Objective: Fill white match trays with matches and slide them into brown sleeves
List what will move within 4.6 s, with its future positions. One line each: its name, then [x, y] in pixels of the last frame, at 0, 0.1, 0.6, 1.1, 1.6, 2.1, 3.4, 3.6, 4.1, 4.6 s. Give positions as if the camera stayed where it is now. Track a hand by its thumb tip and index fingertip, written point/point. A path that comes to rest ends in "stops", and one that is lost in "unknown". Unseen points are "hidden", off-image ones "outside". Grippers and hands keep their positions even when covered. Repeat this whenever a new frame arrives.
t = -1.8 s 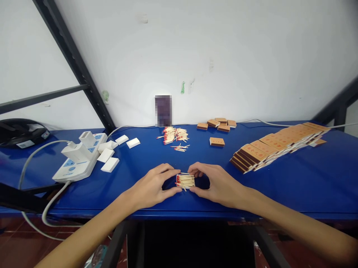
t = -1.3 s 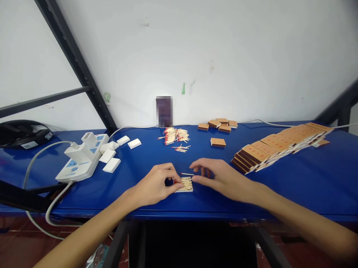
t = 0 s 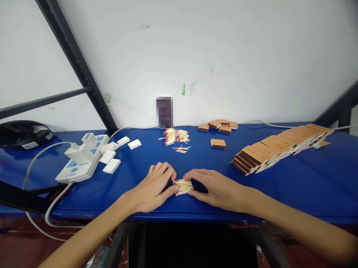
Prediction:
brown matchbox sleeve: [218, 143] [218, 143] [218, 143] [218, 143] [218, 143] [218, 143] [218, 143] [218, 143] [211, 161] [203, 183]
left hand: [179, 185]/[174, 185] [180, 185]/[176, 185] [183, 194]/[188, 186] [181, 193]/[186, 184] [181, 190]/[186, 181] [179, 184]/[183, 174] [180, 187]/[186, 180] [181, 191]/[186, 187] [179, 187]/[183, 184] [180, 189]/[189, 177]
right hand: [191, 192]/[182, 183] [191, 195]/[183, 184] [189, 187]/[187, 183] [190, 178]/[188, 180] [191, 180]/[187, 182] [191, 191]/[186, 183] [190, 194]/[184, 188] [190, 194]/[182, 186] [215, 148]/[211, 141] [201, 187]/[191, 175]

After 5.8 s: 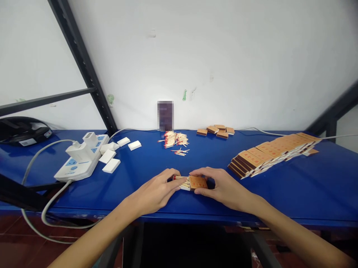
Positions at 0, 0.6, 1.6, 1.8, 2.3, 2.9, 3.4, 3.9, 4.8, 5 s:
brown matchbox sleeve: [198, 183] [197, 184] [193, 182] [194, 183] [230, 177] [230, 169] [239, 162] stops
empty white match tray: [111, 165] [111, 165] [111, 165] [111, 165] [115, 165] [119, 165] [165, 168] [184, 172] [193, 180] [193, 180]
left hand: [177, 188]/[191, 180] [171, 187]/[189, 181] [187, 174]/[188, 166] [187, 174]/[192, 166] [133, 167]/[133, 163] [123, 172]/[123, 168] [160, 175]/[168, 173] [179, 169]/[187, 165] [173, 152]/[174, 150] [177, 154]/[178, 151]
right hand: [196, 190]/[190, 176] [194, 191]/[188, 177] [188, 189]/[183, 176] [191, 190]/[186, 177] [231, 184]/[224, 176] [230, 175]/[226, 171] [239, 168]/[237, 169] [205, 143]/[202, 142] [186, 151]/[178, 147] [185, 151]/[178, 151]

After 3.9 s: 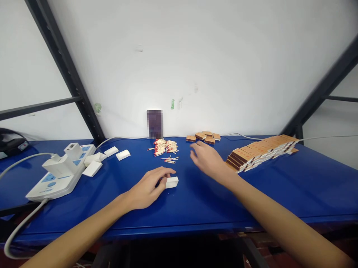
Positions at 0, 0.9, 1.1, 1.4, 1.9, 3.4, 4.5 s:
empty white match tray: [171, 182] [181, 191] stops
left hand: [167, 178]/[176, 173] [163, 160]/[165, 158] [167, 163]/[168, 159] [187, 200]/[188, 181] [159, 154]/[159, 158] [155, 155]/[157, 156] [150, 149]/[150, 149]
right hand: [194, 150]/[191, 150] [176, 159]/[168, 156] [175, 159]/[168, 159] [176, 160]/[175, 162] [175, 164]/[175, 167] [168, 151]/[166, 150] [167, 152]/[169, 154]

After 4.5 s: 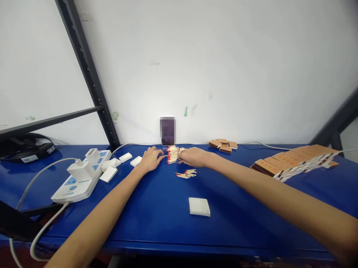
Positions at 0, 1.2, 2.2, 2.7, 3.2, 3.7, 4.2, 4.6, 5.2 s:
left hand: [164, 155]/[163, 155] [181, 180]/[180, 173] [183, 176]/[182, 177] [183, 173]/[182, 174] [192, 181]/[188, 181] [188, 181]/[187, 181] [182, 173]/[180, 174] [181, 172]/[180, 174] [179, 175]/[177, 177]
right hand: [181, 159]/[183, 161] [196, 179]/[192, 174] [194, 177]/[192, 179] [193, 175]/[191, 177] [193, 173]/[189, 176] [191, 175]/[190, 177] [191, 175]/[190, 175] [192, 176]/[191, 178] [196, 172]/[194, 174]

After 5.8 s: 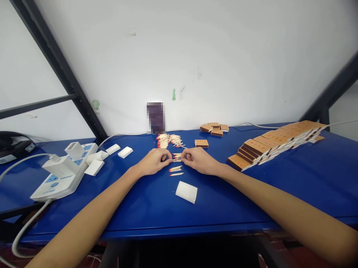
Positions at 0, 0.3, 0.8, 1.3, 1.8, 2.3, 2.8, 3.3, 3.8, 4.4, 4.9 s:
left hand: [172, 160]/[171, 162] [169, 161]/[166, 164] [175, 158]/[174, 162] [175, 177]/[175, 164] [177, 172]/[174, 167] [172, 161]/[178, 157] [172, 161]/[177, 160] [171, 160]/[178, 157] [170, 160]/[177, 158] [167, 160]/[176, 160] [170, 161]/[177, 162]
right hand: [184, 160]/[183, 162] [185, 159]/[184, 161] [181, 159]/[180, 163] [177, 171]/[177, 167] [179, 170]/[178, 169] [185, 157]/[184, 157] [184, 158]/[183, 159] [183, 156]/[183, 158] [186, 156]/[183, 157] [187, 155]/[186, 158] [186, 155]/[183, 154]

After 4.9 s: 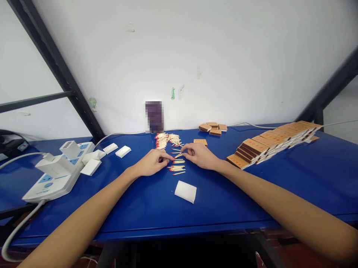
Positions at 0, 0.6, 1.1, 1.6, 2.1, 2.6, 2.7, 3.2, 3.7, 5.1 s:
left hand: [169, 161]/[175, 162] [170, 161]/[176, 156] [171, 160]/[177, 155] [171, 160]/[176, 155] [169, 161]/[175, 159] [171, 162]/[175, 160] [172, 162]/[174, 160] [171, 161]/[175, 159] [170, 158]/[175, 150] [171, 160]/[175, 158]

